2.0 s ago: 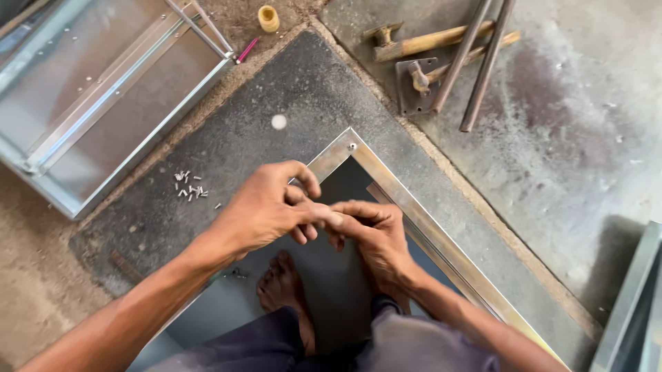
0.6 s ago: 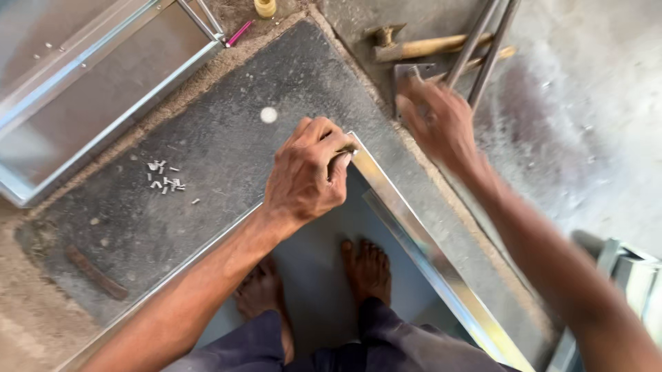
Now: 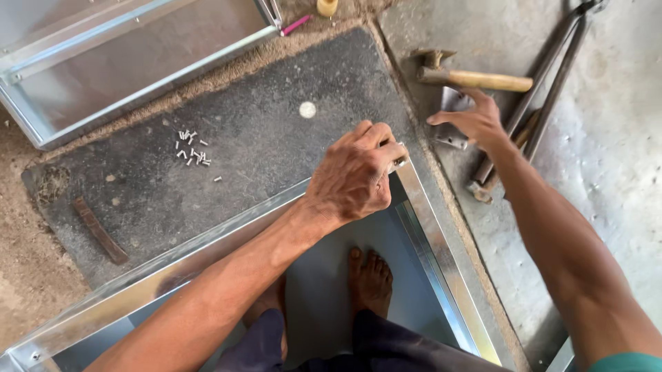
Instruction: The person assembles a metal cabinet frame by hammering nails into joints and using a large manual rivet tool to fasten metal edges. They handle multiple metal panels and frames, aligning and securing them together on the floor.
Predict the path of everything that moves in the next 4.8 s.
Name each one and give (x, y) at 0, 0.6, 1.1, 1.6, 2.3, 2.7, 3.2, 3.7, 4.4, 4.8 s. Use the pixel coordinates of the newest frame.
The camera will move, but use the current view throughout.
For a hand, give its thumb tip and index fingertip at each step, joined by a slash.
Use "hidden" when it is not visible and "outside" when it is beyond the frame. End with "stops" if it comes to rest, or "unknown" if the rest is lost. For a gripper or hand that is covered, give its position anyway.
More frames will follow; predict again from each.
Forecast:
small ball-peen hammer with wooden handle: (507, 158) (507, 158) (507, 158) (507, 158) (500, 186) (517, 213) hidden hidden (502, 179) outside
dark square steel block with holes: (453, 117) (360, 244) (356, 218) (352, 194) (368, 195) (382, 184) (384, 184) (388, 180) (381, 179) (384, 184)
left hand: (383, 162)/(399, 157) (375, 159)/(393, 155) (380, 228)/(408, 190) (347, 178)/(349, 174) (362, 181)/(363, 174) (375, 169)/(374, 163) (377, 170)/(371, 162) (374, 162)/(370, 155) (371, 161)/(364, 150) (373, 169)/(365, 155)
right hand: (430, 120)/(462, 91) (372, 230)/(359, 225) (381, 208)/(378, 191) (389, 265)/(383, 257) (526, 179)/(523, 164) (514, 275)/(501, 271) (507, 267)/(502, 286) (498, 277)/(504, 288) (515, 252)/(516, 274) (515, 269)/(516, 293)

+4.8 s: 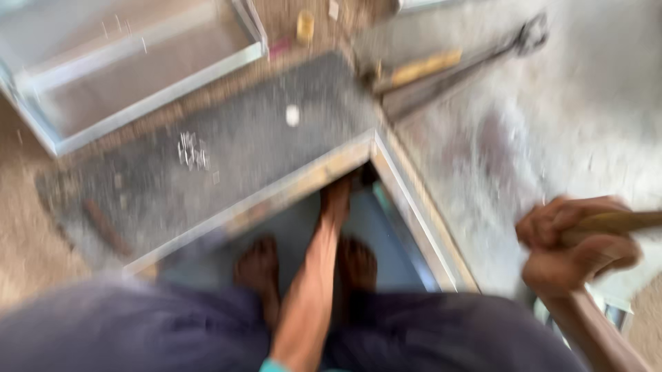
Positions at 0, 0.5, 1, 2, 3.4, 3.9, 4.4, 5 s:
small ball-peen hammer with wooden handle: (626, 221) (459, 128) (394, 137) (285, 151) (285, 151) (285, 151) (285, 151) (207, 140)
dark square steel block with holes: (363, 176) (358, 176) (306, 234) (258, 270) (182, 294) (127, 323) (138, 319) hidden
left hand: (354, 165)/(347, 157) (372, 183)/(359, 169) (303, 223)/(291, 216) (157, 329)/(69, 307) (153, 339)/(76, 306) (159, 342)/(92, 326) (172, 295)/(167, 281) (168, 285)/(157, 271)
right hand: (457, 223)/(461, 242) (485, 169)/(472, 170) (275, 143)/(269, 137) (142, 280)/(132, 280) (217, 265)/(212, 259) (148, 295)/(144, 293) (177, 286)/(163, 283) (272, 160)/(275, 145)

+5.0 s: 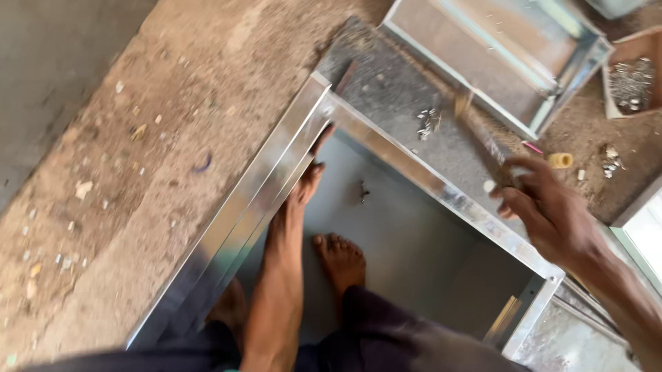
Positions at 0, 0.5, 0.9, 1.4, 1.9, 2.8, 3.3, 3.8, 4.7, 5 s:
small ball-peen hammer with wooden handle: (486, 139) (434, 144) (389, 147) (640, 247) (424, 150) (389, 85) (201, 158) (86, 306) hidden hidden
left hand: (299, 156)/(304, 141) (305, 147)/(307, 142) (294, 145)/(301, 137) (287, 145)/(299, 134) (276, 157)/(291, 141) (351, 240)/(332, 222) unknown
right hand: (498, 201)/(495, 194) (454, 248)/(453, 249) (441, 213)/(449, 231) (439, 214)/(447, 218) (439, 211)/(433, 217) (450, 101)/(432, 77) (231, 159)/(202, 137) (143, 288)/(124, 286) (144, 286)/(100, 279) outside

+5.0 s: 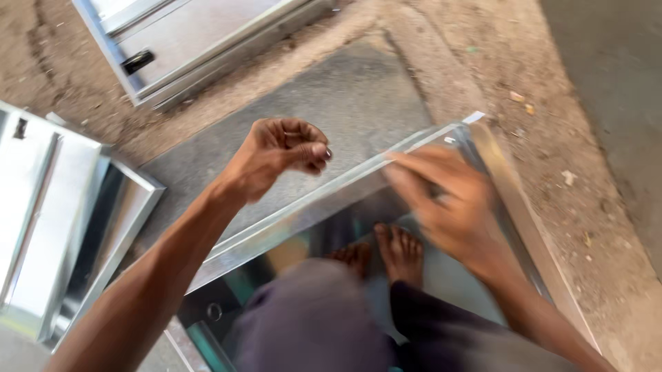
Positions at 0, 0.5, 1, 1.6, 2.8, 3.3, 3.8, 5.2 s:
small ball-peen hammer with wooden handle: hidden (528, 158) (528, 158) (528, 158) (528, 158) (512, 157) (458, 215) hidden
dark square steel block with holes: hidden hidden hidden hidden (415, 178) (428, 175) (435, 174) (448, 162)
small silver rivet: (328, 153) (382, 152) (427, 151) (434, 142) stops
left hand: (312, 149)/(313, 145) (391, 173)/(382, 161) (425, 166)/(433, 142) (431, 211)/(445, 195) (412, 144)/(428, 146) (419, 139)/(434, 138) (427, 134)/(440, 132) (442, 114)/(457, 111)
right hand: (409, 186)/(403, 169) (391, 190)/(380, 191) (425, 171)/(413, 159) (431, 210)/(423, 199) (515, 187)/(514, 193) (525, 194)/(525, 194) (508, 287)/(493, 306) (551, 278)/(536, 299)

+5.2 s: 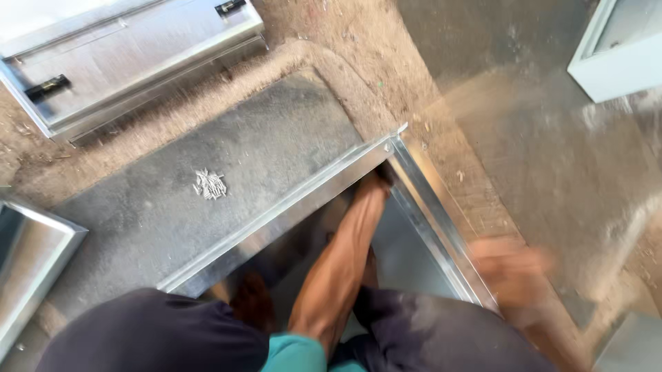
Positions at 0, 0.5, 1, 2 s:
small ball-peen hammer with wooden handle: hidden (456, 104) (424, 97) hidden
dark square steel block with holes: (385, 174) (387, 176) (393, 187) (235, 305)
left hand: (376, 135)/(386, 132) (373, 140)/(383, 138) (367, 158)/(376, 160) (137, 338)/(76, 362)
right hand: (480, 240)/(473, 260) (519, 177)/(502, 166) (487, 119)/(471, 111) (210, 171)/(212, 164)

